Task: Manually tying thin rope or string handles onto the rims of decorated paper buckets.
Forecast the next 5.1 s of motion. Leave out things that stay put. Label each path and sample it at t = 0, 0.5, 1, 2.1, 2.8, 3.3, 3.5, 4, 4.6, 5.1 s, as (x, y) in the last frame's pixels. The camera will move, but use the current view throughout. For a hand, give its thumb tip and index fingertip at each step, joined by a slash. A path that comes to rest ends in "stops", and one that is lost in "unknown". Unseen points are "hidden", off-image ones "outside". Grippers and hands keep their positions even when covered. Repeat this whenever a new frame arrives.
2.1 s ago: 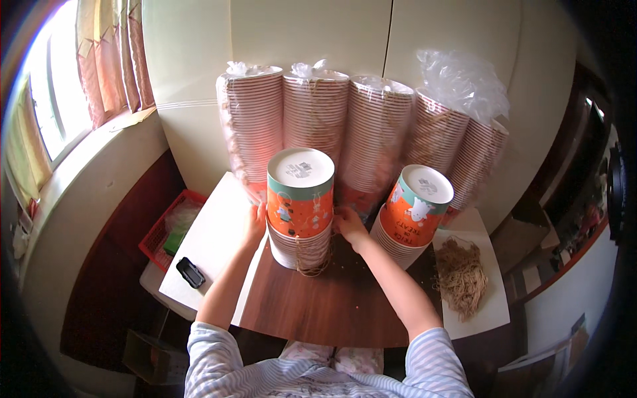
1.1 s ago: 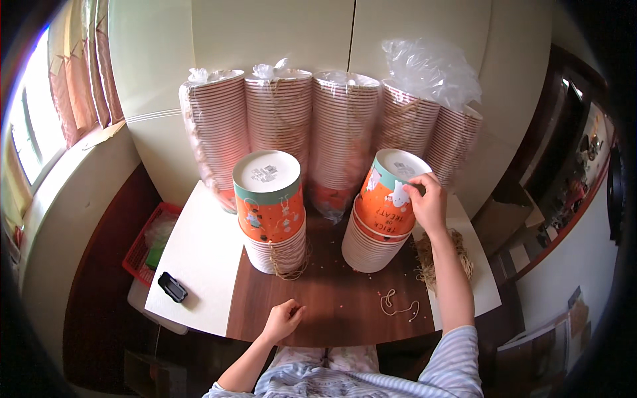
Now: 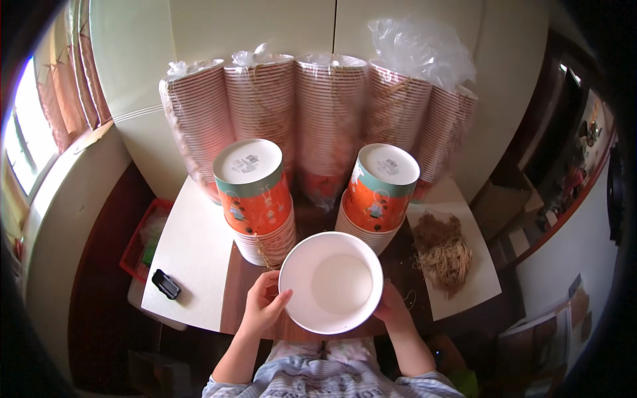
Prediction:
orange paper bucket with white inside: (331, 283) (316, 310) (308, 327) (324, 343) (323, 315) (338, 308) (342, 307) stops
piece of tan twine: (410, 297) (410, 297) (410, 297) (410, 297) (392, 294) (395, 277) (375, 269) (341, 276) (339, 275) (317, 287)
left hand: (291, 289)/(285, 273) (286, 282)/(281, 280) (293, 289)/(280, 295) (312, 307)/(300, 310) (292, 299)/(278, 306) (305, 309)/(292, 316) (311, 309)/(300, 304) (308, 311)/(303, 298) (305, 310)/(304, 298) (302, 307)/(301, 302)
right hand: (373, 273)/(359, 269) (363, 288)/(351, 286) (357, 313)/(349, 303) (342, 283)/(342, 282) (413, 311)/(411, 307) (390, 283)/(394, 279) (336, 296)/(335, 292) (317, 299)/(317, 297) (314, 299)/(313, 296) (313, 300)/(312, 297)

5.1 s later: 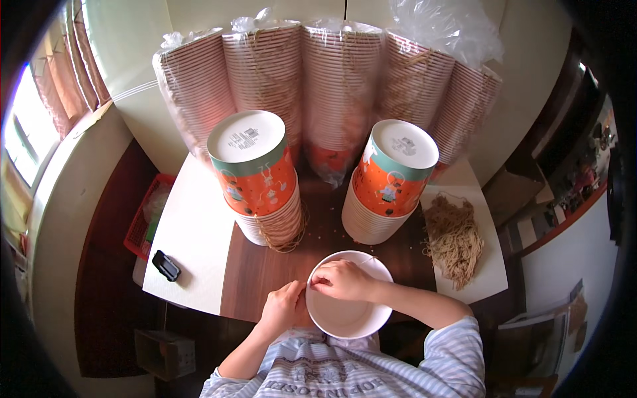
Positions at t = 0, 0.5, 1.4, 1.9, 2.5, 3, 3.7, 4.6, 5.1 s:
piece of tan twine: (318, 282) (315, 290) (313, 285) (311, 283) (305, 279) stops
left hand: (304, 293)/(303, 287) (265, 292)/(268, 294) (305, 284)/(306, 284) (306, 282)/(305, 282) (303, 280)/(299, 278) (301, 279)/(296, 274) (294, 282)/(294, 275) (303, 282)/(302, 276) (302, 282)/(297, 276)
right hand: (316, 287)/(314, 283) (335, 296)/(334, 284) (323, 288)/(322, 277) (321, 282)/(321, 277) (312, 293)/(314, 286) (314, 281)/(315, 277) (314, 282)/(316, 276) stops

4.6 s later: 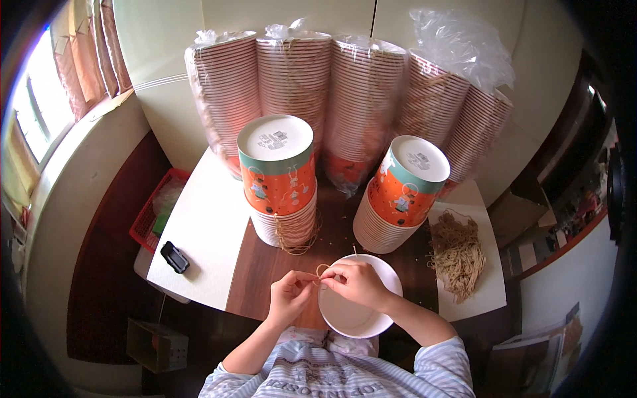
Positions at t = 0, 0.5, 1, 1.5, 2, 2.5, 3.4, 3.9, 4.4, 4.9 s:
piece of tan twine: (321, 275) (321, 276) (321, 283) (321, 285) (325, 287) (327, 289) (325, 288) (323, 288) (321, 290) (320, 294)
left hand: (313, 283)/(313, 277) (314, 282)/(309, 277) (313, 284)/(309, 275) (311, 282)/(306, 273) (313, 289)/(312, 279) (320, 289)/(321, 286) (318, 289)/(319, 289) (315, 287)/(315, 284) (313, 285)/(310, 281) (312, 296)/(312, 294)
right hand: (325, 281)/(326, 277) (327, 281)/(328, 273) (328, 288)/(323, 283) (330, 284)/(331, 281) (332, 285)/(333, 283) (333, 286)/(333, 284) (334, 287)/(333, 284) (331, 289)/(330, 287) (328, 293)/(326, 289) (329, 294)/(329, 290)

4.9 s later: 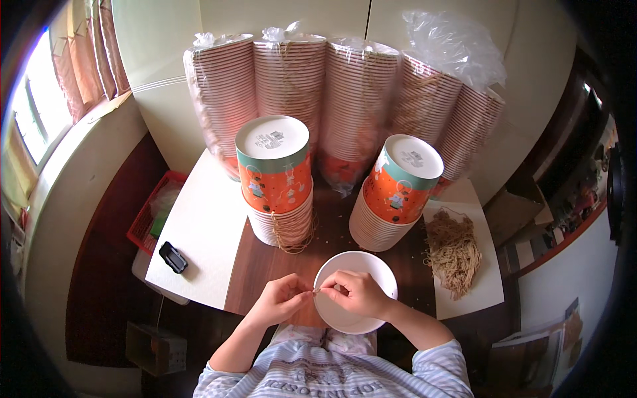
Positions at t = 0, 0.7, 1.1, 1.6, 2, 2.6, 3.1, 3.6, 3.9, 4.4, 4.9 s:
orange paper bucket with white inside: (355, 293) (355, 293) (355, 293) (355, 293) (355, 293) (363, 267) (361, 269) (358, 272) (355, 272) (360, 266) (362, 263)
piece of tan twine: (317, 291) (317, 287) (315, 285) (315, 286) (314, 296) (317, 294) (320, 300) (318, 299) (318, 306) (318, 316) (321, 316)
left hand: (309, 293)/(309, 291) (312, 289)/(310, 286) (310, 285)/(308, 281) (309, 283)/(307, 282) (303, 288)/(300, 287) (306, 300)/(305, 297) (312, 319)/(314, 315) (313, 307)/(314, 308) (316, 291)/(318, 292) (325, 288)/(321, 287) (325, 287)/(322, 283)
right hand: (326, 291)/(326, 287) (324, 289)/(325, 286) (324, 291)/(324, 287) (325, 294)/(325, 291) (323, 319)/(326, 305) (338, 310)/(341, 308) (315, 331)/(318, 330) (311, 348)/(314, 346) (316, 358)/(318, 355) (315, 357)/(318, 354) (319, 352)/(324, 351)

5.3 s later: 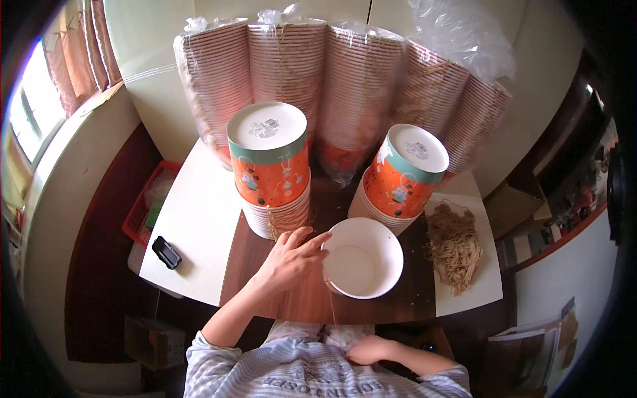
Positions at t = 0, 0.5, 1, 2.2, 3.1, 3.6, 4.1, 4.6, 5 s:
orange paper bucket with white inside: (362, 258) (363, 282) (363, 282) (363, 282) (361, 279) (362, 280) (364, 283) (374, 289) (375, 291)
piece of tan twine: (332, 300) (368, 319) (363, 305) (386, 265) (352, 243) (350, 242) (348, 248) (348, 263) (350, 266)
left hand: (309, 263)/(326, 250) (343, 321)/(350, 312) (355, 311)/(357, 299) (344, 284)/(342, 280) (337, 245)/(342, 235) (335, 245)/(340, 238) (330, 249)/(335, 244) (331, 279)/(337, 267) (331, 281)/(338, 269)
right hand: (352, 357)/(355, 358) (414, 265)/(406, 289) (407, 247)/(399, 267) (368, 266)/(364, 268) (354, 246)/(355, 244) (351, 243)/(354, 242) (349, 247)/(352, 248) (347, 266)/(351, 269) (347, 271)/(349, 275)

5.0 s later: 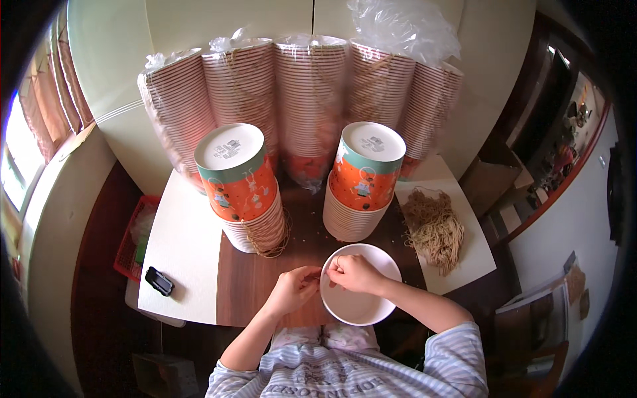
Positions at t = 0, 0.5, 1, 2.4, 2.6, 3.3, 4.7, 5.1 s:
orange paper bucket with white inside: (360, 285) (360, 285) (357, 285) (358, 285) (358, 285) (351, 280) (337, 278) (337, 278)
piece of tan twine: (331, 266) (328, 268) (326, 268) (325, 272) (325, 272) (315, 277) (336, 260) (325, 275)
left hand: (316, 283)/(320, 270) (315, 281)/(320, 273) (312, 287)/(315, 278) (313, 287)/(315, 277) (313, 287)/(315, 276) (308, 288)/(308, 282) (312, 285)/(313, 277) (305, 285)/(305, 283)
right hand: (329, 270)/(333, 275) (326, 274)/(326, 276) (325, 276)/(326, 276) (324, 283)/(324, 281) (323, 281)/(322, 279) (319, 280)/(315, 276) (326, 283)/(312, 266) (324, 280)/(324, 267)

